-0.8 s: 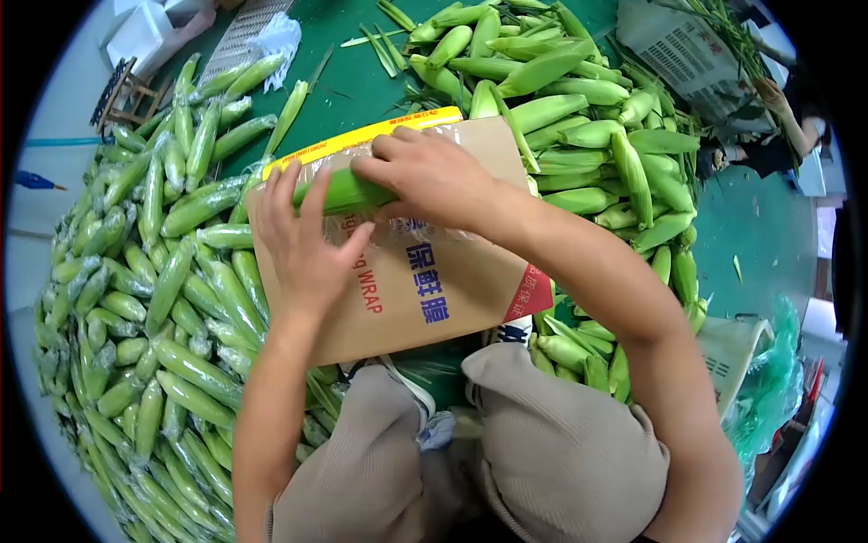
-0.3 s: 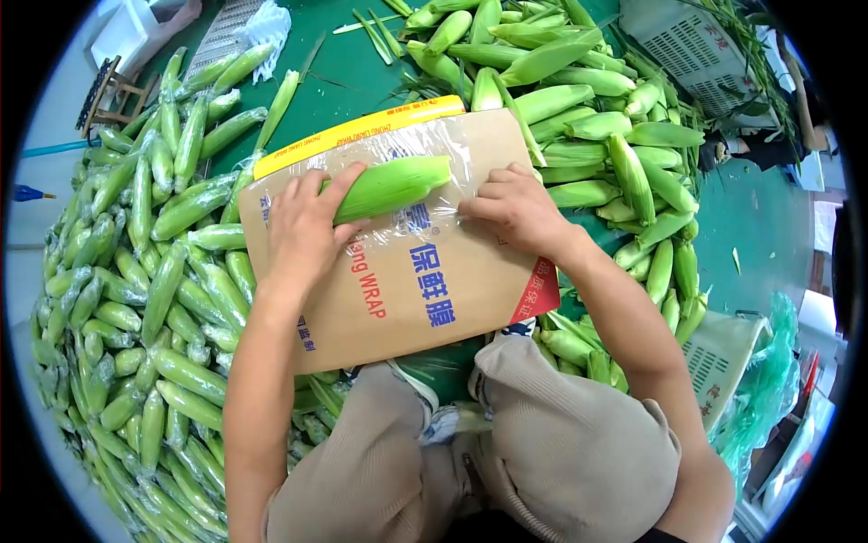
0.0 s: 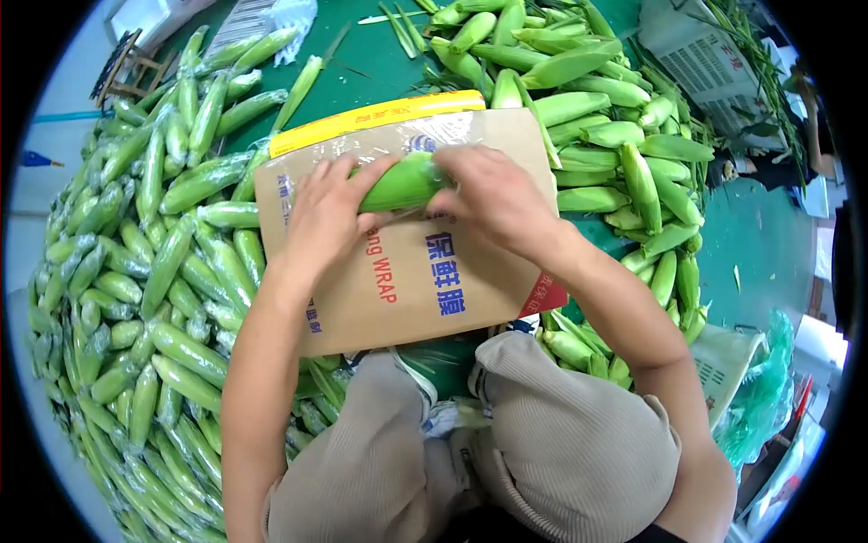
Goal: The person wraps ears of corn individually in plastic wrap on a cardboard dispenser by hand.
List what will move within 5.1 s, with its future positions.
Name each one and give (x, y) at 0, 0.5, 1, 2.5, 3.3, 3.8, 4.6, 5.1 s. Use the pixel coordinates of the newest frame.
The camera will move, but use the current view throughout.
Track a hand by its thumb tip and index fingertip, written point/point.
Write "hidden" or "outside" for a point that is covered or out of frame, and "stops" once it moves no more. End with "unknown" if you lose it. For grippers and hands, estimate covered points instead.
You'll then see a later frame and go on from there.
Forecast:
green ear of corn: (397, 183) (376, 183) (383, 207) (345, 398) hidden hidden hidden hidden
green ear of corn: hidden hidden hidden hidden hidden hidden (621, 199) (410, 210)
clear plastic wrap sheet: (393, 170) (347, 199) (375, 187) (345, 398) hidden hidden hidden hidden
clear plastic wrap sheet: hidden hidden hidden (346, 239) (376, 215) (367, 215) (403, 218) (419, 210)
left hand: (381, 220)/(389, 157) (290, 240)/(287, 227) (361, 195)/(338, 160) (282, 401)/(284, 368) (44, 393)/(52, 379) (425, 297)/(415, 247) (418, 297)/(415, 255) (391, 242)/(403, 189)
right hand: (453, 204)/(444, 160) (438, 212)/(412, 161) (399, 233)/(394, 162) (414, 409)/(392, 365) (502, 264)/(498, 235) (602, 274)/(642, 264) (580, 259)/(594, 220) (514, 268)/(496, 216)

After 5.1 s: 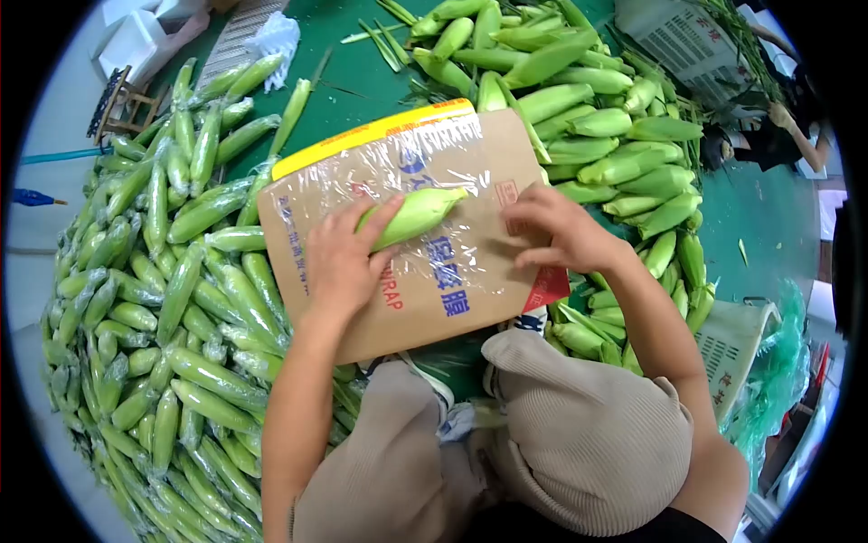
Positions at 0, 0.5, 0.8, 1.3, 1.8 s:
green ear of corn: (406, 219) (399, 232) (376, 222) (400, 250) (411, 221)
clear plastic wrap sheet: (414, 217) (393, 198) (372, 207) (382, 201) (406, 214)
left hand: (391, 250)/(397, 199) (395, 265)/(395, 209) (340, 291)/(321, 273) (389, 251)/(361, 224) (371, 234)/(376, 195)
right hand: (512, 264)/(488, 216) (443, 240)/(426, 198) (436, 238)/(414, 191) (427, 266)/(412, 210) (382, 216)/(380, 183)

